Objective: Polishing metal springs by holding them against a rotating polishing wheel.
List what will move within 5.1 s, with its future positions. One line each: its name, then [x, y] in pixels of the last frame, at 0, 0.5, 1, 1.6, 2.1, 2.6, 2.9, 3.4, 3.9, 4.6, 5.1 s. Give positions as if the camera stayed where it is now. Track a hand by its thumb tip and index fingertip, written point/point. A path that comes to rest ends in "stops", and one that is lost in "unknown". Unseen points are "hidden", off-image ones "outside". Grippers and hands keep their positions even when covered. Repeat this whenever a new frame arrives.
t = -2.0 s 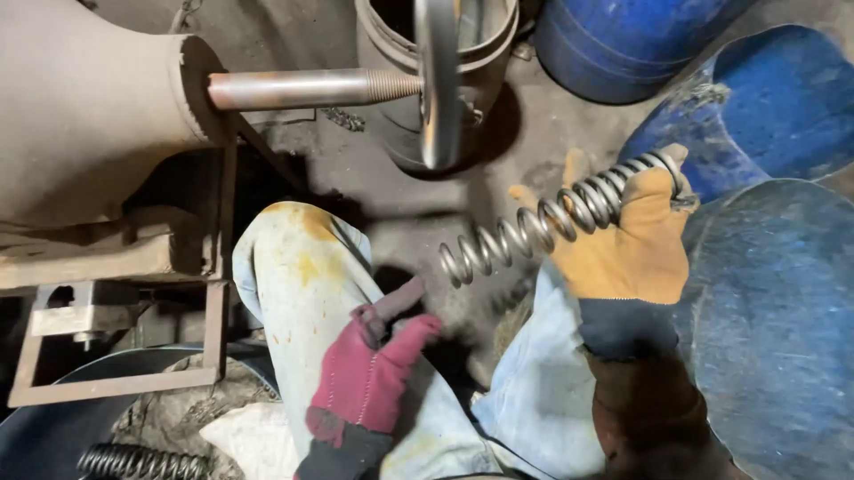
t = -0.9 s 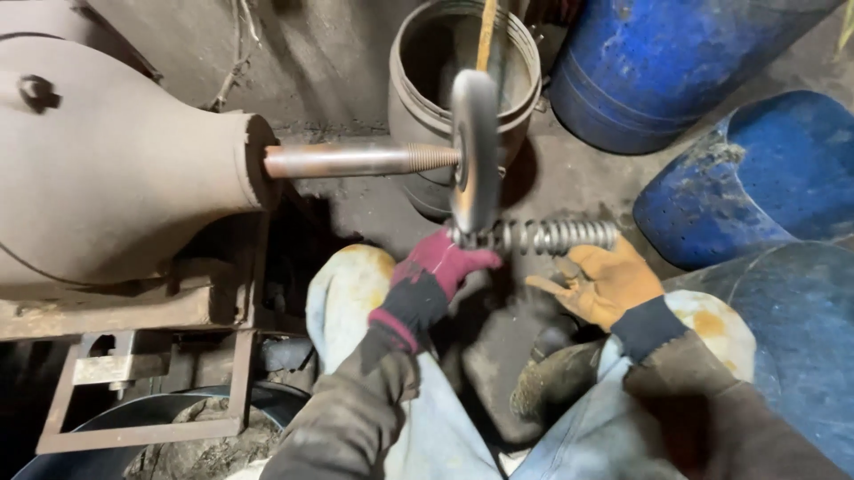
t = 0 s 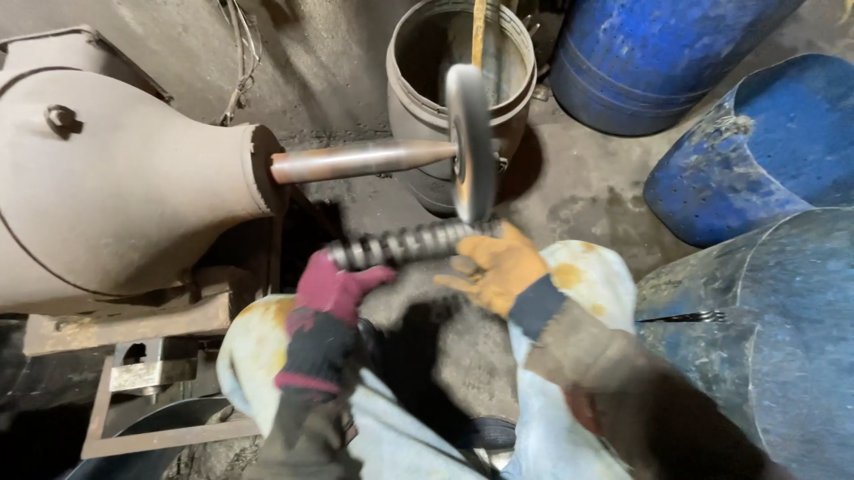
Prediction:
steel coil spring: [414, 244] [411, 239] [502, 227] [546, 229] [499, 229] [403, 243] [552, 229] [463, 234] [390, 246] [398, 246] [482, 230]
left hand: [394, 274]/[382, 259] [390, 268]/[366, 251] [472, 240]/[448, 242] [515, 256]/[476, 247] [422, 254]/[405, 238] [387, 280]/[343, 258] [509, 256]/[480, 238] [427, 279]/[420, 248] [399, 266]/[366, 246] [395, 270]/[372, 259] [447, 248]/[429, 244]
right hand: [500, 221]/[477, 243] [472, 238]/[471, 247] [564, 214]/[554, 220] [585, 234]/[574, 245] [576, 200]/[551, 221] [469, 234]/[471, 241] [590, 263]/[588, 254] [519, 239]/[521, 242] [451, 244]/[460, 255] [455, 256]/[466, 256] [516, 243]/[524, 216]

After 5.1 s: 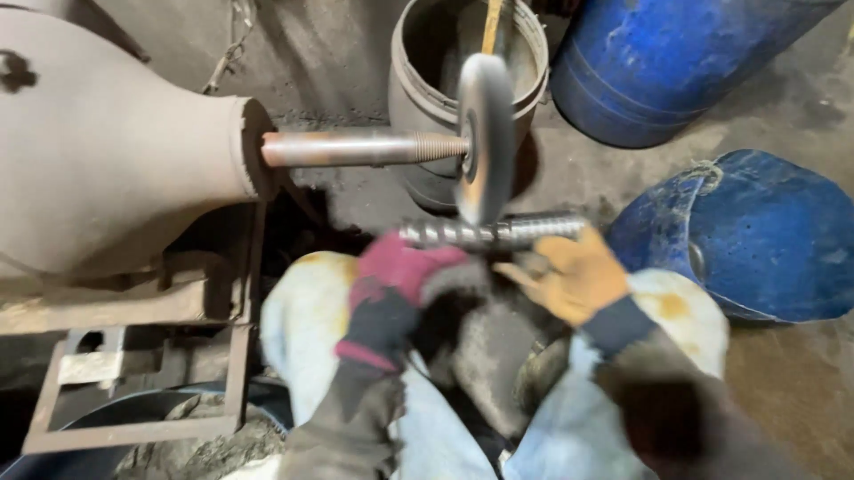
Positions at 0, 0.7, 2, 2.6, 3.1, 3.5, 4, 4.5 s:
steel coil spring: [491, 232] [483, 234] [554, 248] [399, 287] [397, 264] [394, 267] [419, 284] outside
left hand: [454, 249]/[432, 243] [465, 263]/[436, 238] [516, 265]/[464, 242] [373, 315]/[333, 294] [378, 307]/[321, 283] [370, 309]/[339, 292] [385, 313]/[350, 259] [491, 313]/[491, 280]
right hand: [525, 248]/[534, 220] [525, 252]/[536, 228] [641, 241]/[620, 277] [451, 298]/[463, 283] [444, 275]/[463, 265] [449, 263]/[456, 274] [497, 312]/[512, 300] outside

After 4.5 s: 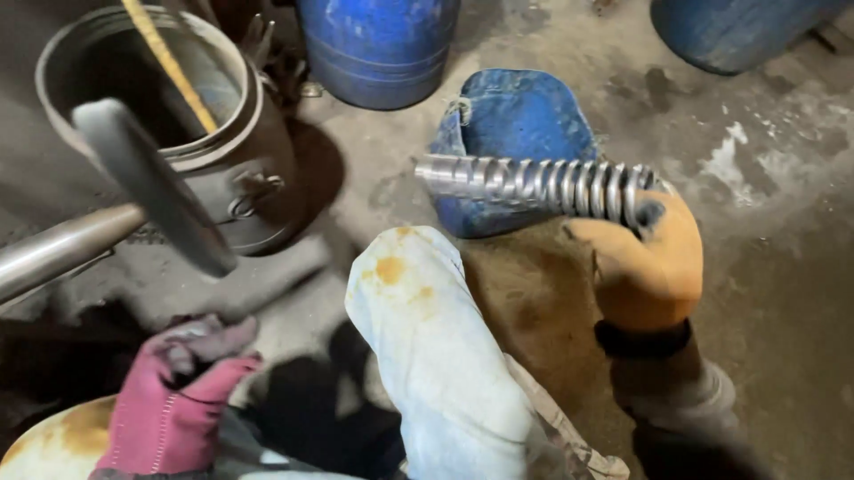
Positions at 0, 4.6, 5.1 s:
steel coil spring: [536, 184] hidden [477, 295]
left hand: [252, 362]/[245, 325] outside outside

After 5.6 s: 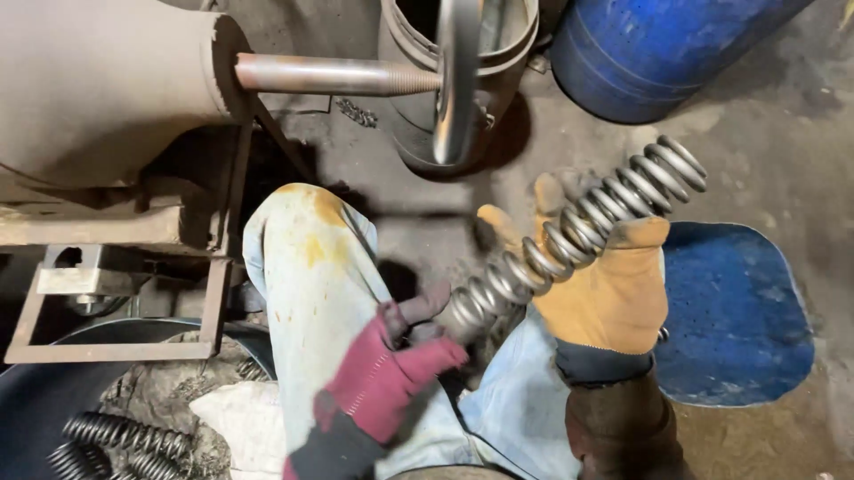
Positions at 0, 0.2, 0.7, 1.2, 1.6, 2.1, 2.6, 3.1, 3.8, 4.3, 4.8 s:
steel coil spring: [574, 237] [571, 227] [485, 228] [485, 227] [467, 201] [521, 184] [375, 176] [383, 178] [371, 176] [466, 172] [522, 174]
left hand: [465, 347]/[448, 300] [457, 329]/[438, 304] [446, 260]/[423, 230] [430, 242]/[402, 181] [436, 215]/[415, 208] [475, 192]/[456, 183] [353, 198]/[312, 183] [363, 206]/[335, 184] [352, 206]/[314, 180] [442, 196]/[424, 176] [475, 197]/[463, 185]
right hand: [645, 218]/[596, 221] [634, 202]/[580, 186] [542, 242]/[549, 227] [545, 240]/[563, 236] [528, 217]/[522, 219] [564, 231]/[578, 228] [422, 191]/[435, 180] [444, 182]/[451, 186] [430, 179]/[446, 178] [514, 188]/[511, 183] [561, 188]/[558, 178]

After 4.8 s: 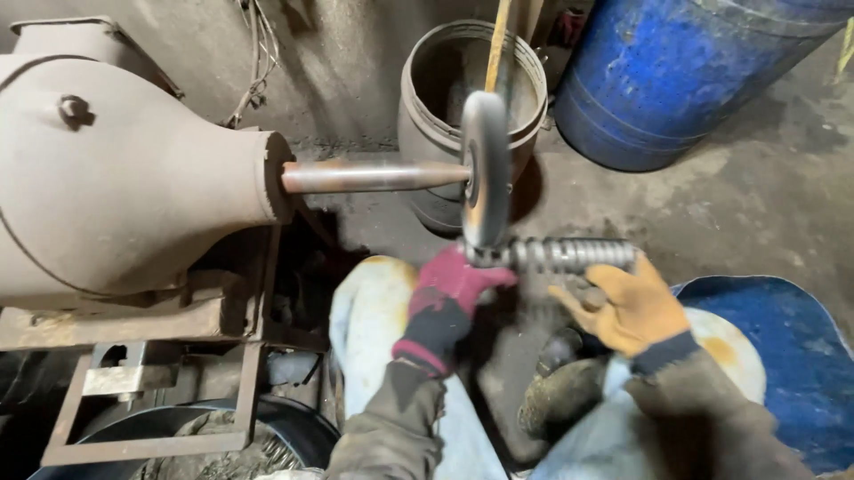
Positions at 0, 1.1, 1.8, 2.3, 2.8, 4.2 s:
steel coil spring: [550, 255] [405, 263] [407, 260] [520, 254] [510, 257] [404, 263]
left hand: [508, 283]/[493, 268] [391, 297]/[350, 273] [402, 284]/[359, 267] [449, 259]/[410, 242] [472, 281]/[446, 265] [339, 295]/[308, 261]
right hand: [588, 264]/[583, 254] [463, 274]/[473, 254] [468, 264]/[480, 259] [569, 261]/[558, 257] [558, 266]/[547, 264] [456, 275]/[465, 255]

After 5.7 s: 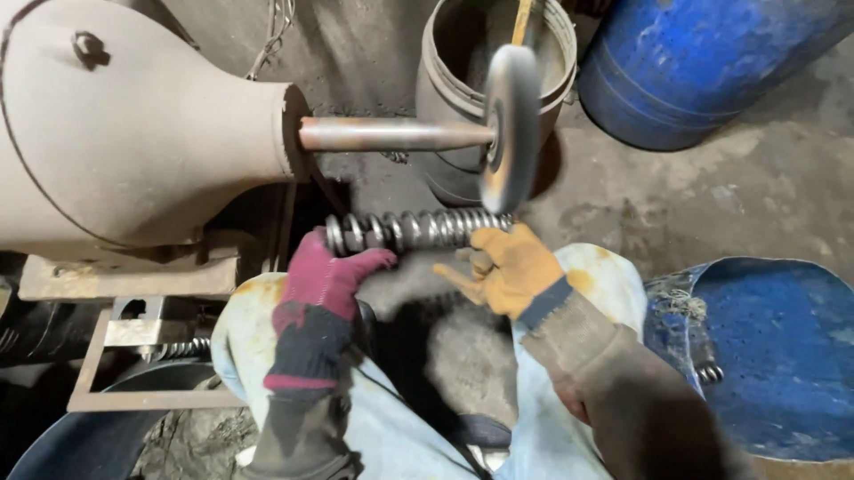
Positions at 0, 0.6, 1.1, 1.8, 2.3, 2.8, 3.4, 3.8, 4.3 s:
steel coil spring: [420, 231] [428, 231] [552, 232] [411, 233] [423, 257] [421, 242] [419, 244] [420, 237] [418, 237]
left hand: [413, 259]/[380, 244] [410, 247]/[382, 231] [511, 247]/[488, 236] [416, 271]/[378, 248] [404, 291]/[364, 265] [400, 277]/[355, 253] [399, 268]/[348, 242] [386, 259]/[333, 234] [376, 256]/[318, 232]
right hand: [476, 242]/[486, 232] [481, 242]/[495, 222] [574, 246]/[534, 255] [466, 240]/[477, 228] [474, 274]/[479, 260] [476, 257]/[486, 257] [469, 257]/[473, 244] [476, 256]/[485, 241] [476, 248]/[484, 234]

